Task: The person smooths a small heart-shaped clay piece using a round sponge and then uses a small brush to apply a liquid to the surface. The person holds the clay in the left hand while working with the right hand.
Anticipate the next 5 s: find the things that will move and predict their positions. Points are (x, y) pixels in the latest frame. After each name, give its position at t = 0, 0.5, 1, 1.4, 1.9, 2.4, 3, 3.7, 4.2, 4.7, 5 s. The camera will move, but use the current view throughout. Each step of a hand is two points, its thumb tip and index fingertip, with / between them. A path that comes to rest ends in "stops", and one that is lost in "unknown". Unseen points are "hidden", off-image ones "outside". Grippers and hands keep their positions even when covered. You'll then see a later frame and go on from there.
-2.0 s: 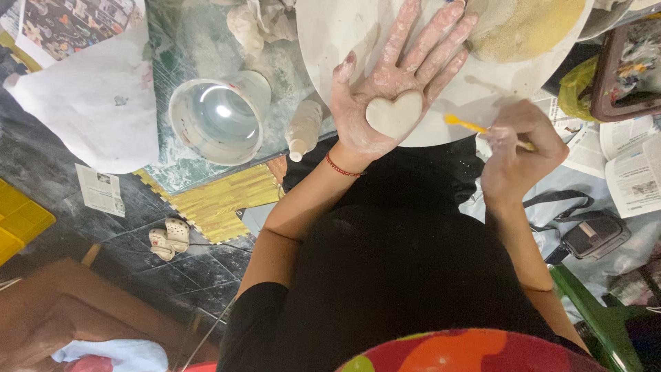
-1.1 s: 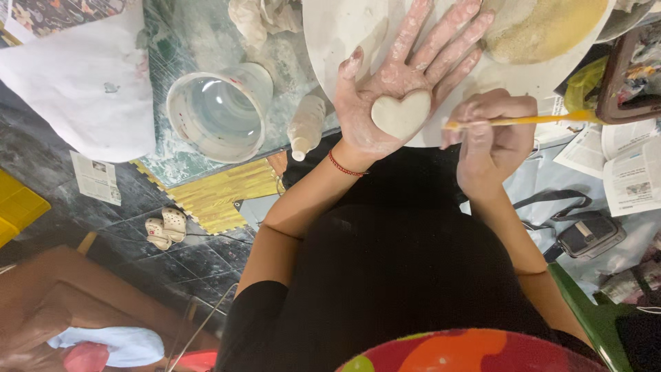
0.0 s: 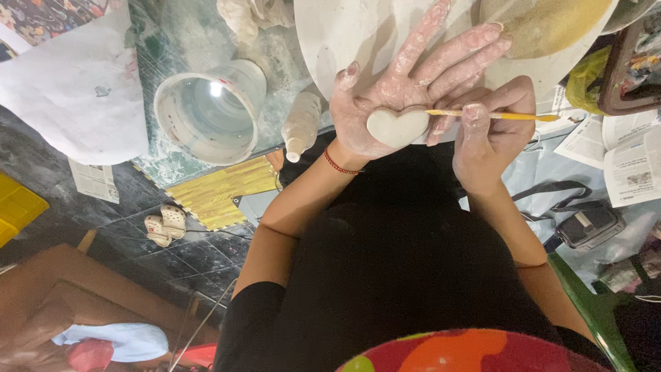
yellow clay modeling tool: (493, 115) (490, 117) (484, 130) (475, 146) (461, 158) (456, 161) (462, 155) (461, 156) (459, 155) (460, 156) (454, 159)
left hand: (333, 63)/(440, 2) (332, 65)/(436, 4) (335, 66)/(438, 4) (343, 68)/(440, 10) (346, 59)/(443, 8) (349, 71)/(438, 21) (343, 69)/(435, 20) (342, 67)/(438, 16) (338, 69)/(439, 10) (349, 76)/(442, 20) (356, 78)/(441, 35)
right hand: (476, 107)/(481, 109) (468, 106)/(477, 111) (465, 119)/(479, 112) (451, 139)/(473, 127) (438, 145)/(449, 143) (435, 148)/(447, 141) (442, 141)/(446, 133) (444, 141)/(442, 141) (440, 143)/(436, 146) (443, 140)/(444, 143) (433, 143)/(442, 143)

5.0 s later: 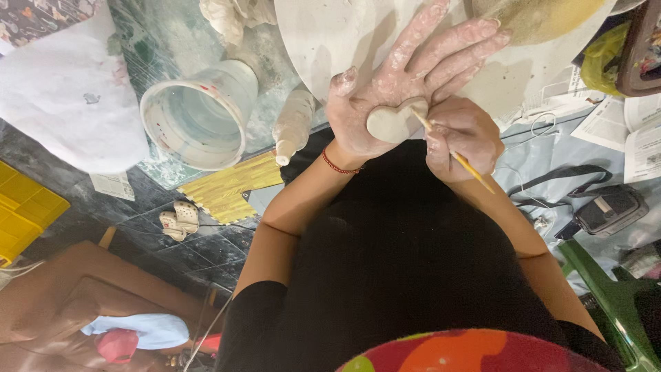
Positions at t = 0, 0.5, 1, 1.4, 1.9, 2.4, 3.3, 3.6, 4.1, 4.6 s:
yellow clay modeling tool: (452, 151) (462, 152) (446, 168) (461, 156) (462, 157) (454, 170) (452, 152) (452, 160) (440, 160) (425, 176)
left hand: (344, 71)/(432, 20) (325, 65)/(426, 2) (327, 46)/(418, 4) (323, 38)/outside (325, 36)/(426, 1) (331, 42)/(427, 3) (339, 61)/(432, 12) (343, 61)/(434, 11) (337, 54)/outside (333, 33)/outside
right hand: (430, 135)/(440, 134) (440, 140)/(439, 137) (421, 154)/(438, 151) (437, 140)/(448, 140) (439, 141)/(450, 140) (420, 154)/(432, 153) (429, 135)/(441, 138) (419, 139)/(433, 145) (416, 140)/(429, 148) (407, 151)/(424, 161)

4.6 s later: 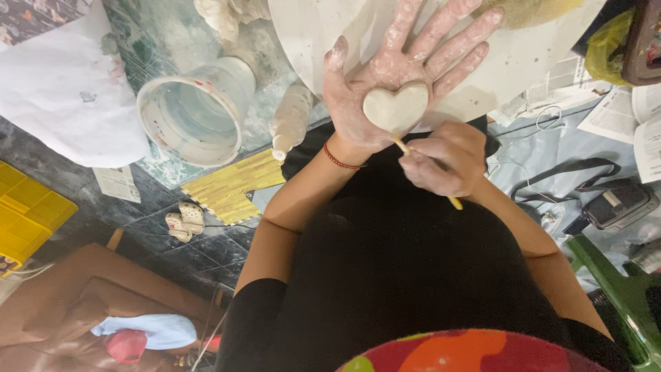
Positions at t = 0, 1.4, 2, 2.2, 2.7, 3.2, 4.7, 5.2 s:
yellow clay modeling tool: (426, 172) (430, 172) (426, 167) (450, 148) (439, 164) (436, 159) (441, 165) (432, 159)
left hand: (329, 29)/outside (340, 50)/outside (349, 58)/(441, 6) (352, 60)/(448, 6) (348, 59)/(441, 8) (345, 54)/outside (339, 20)/outside (340, 43)/outside
right hand: (406, 147)/(424, 157) (412, 148)/(426, 159) (411, 145)/(428, 160) (419, 132)/(433, 142) (417, 140)/(433, 148) (414, 139)/(427, 150) (416, 149)/(428, 157) (407, 138)/(422, 144)

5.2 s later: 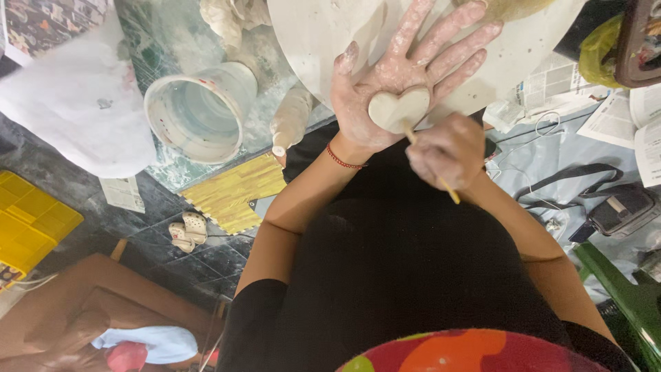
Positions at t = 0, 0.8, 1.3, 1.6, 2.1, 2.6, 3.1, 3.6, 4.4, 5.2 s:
yellow clay modeling tool: (431, 162) (435, 168) (433, 161) (439, 157) (431, 171) (459, 151) (451, 146) (435, 157) (455, 143) (437, 171)
left hand: (341, 50)/outside (340, 31)/outside (341, 28)/outside (341, 30)/outside (345, 28)/outside (343, 56)/outside (352, 53)/(439, 1) (356, 59)/(444, 4) (356, 59)/(442, 5) (354, 61)/(438, 9)
right hand: (407, 142)/(420, 147) (408, 146)/(429, 154) (411, 143)/(429, 152) (412, 141)/(428, 151) (409, 152)/(424, 160) (427, 135)/(447, 140) (422, 129)/(443, 134) (406, 138)/(425, 149) (426, 123)/(445, 131) (413, 148)/(434, 161)

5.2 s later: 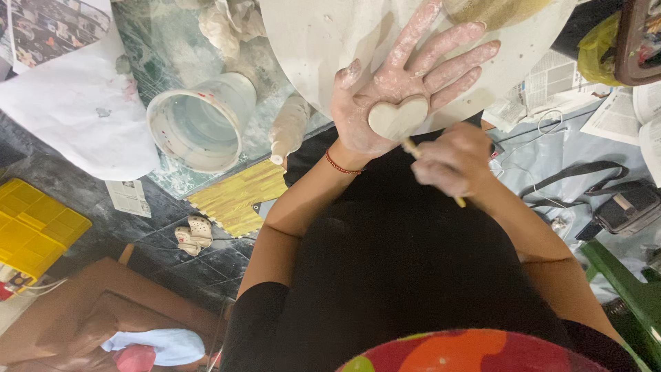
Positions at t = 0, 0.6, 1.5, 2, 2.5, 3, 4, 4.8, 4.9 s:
yellow clay modeling tool: (434, 174) (440, 152) (431, 163) (421, 171) (430, 176) (429, 161) (434, 164) (439, 155) (425, 171)
left hand: (346, 69)/(428, 16) (342, 66)/(432, 10) (348, 70)/(436, 14) (345, 68)/(434, 11) (346, 67)/(433, 12) (350, 75)/(436, 20) (356, 76)/(440, 23) (361, 74)/(451, 21) (361, 72)/(447, 24)
right hand: (409, 151)/(430, 164) (415, 133)/(433, 140) (406, 147)/(425, 157) (399, 155)/(420, 161) (404, 158)/(430, 169) (406, 149)/(421, 157) (406, 146)/(415, 156) (421, 141)/(424, 152) (409, 154)/(415, 163)

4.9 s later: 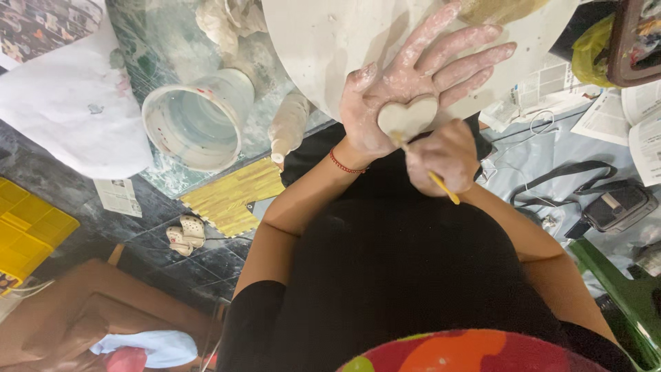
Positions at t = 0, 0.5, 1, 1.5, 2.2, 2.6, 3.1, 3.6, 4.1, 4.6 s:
heart-shaped clay piece: (407, 118) (406, 106) (413, 104) (403, 118) (405, 112) (406, 112) stops
yellow clay modeling tool: (426, 168) (534, 122) (624, 50) (594, 11) (584, 3) (590, 2) (596, 10) (601, 9) (609, 23) outside
left hand: (364, 68)/(450, 20) (367, 62)/(439, 17) (380, 54)/(456, 2) (354, 78)/(425, 30) (359, 70)/(423, 30) (361, 71)/(427, 23) (363, 70)/(433, 22) (363, 69)/(430, 30) (363, 65)/(431, 27) (369, 62)/(437, 26)
right hand: (410, 152)/(416, 161) (547, 103)/(533, 114) (618, 65)/(638, 40) (595, 21)/(605, 5) (586, 6)/(598, 9) (593, 7)/(605, 10) (598, 17)/(615, 14) (605, 22)/outside (610, 38)/(618, 9) (622, 5)/outside

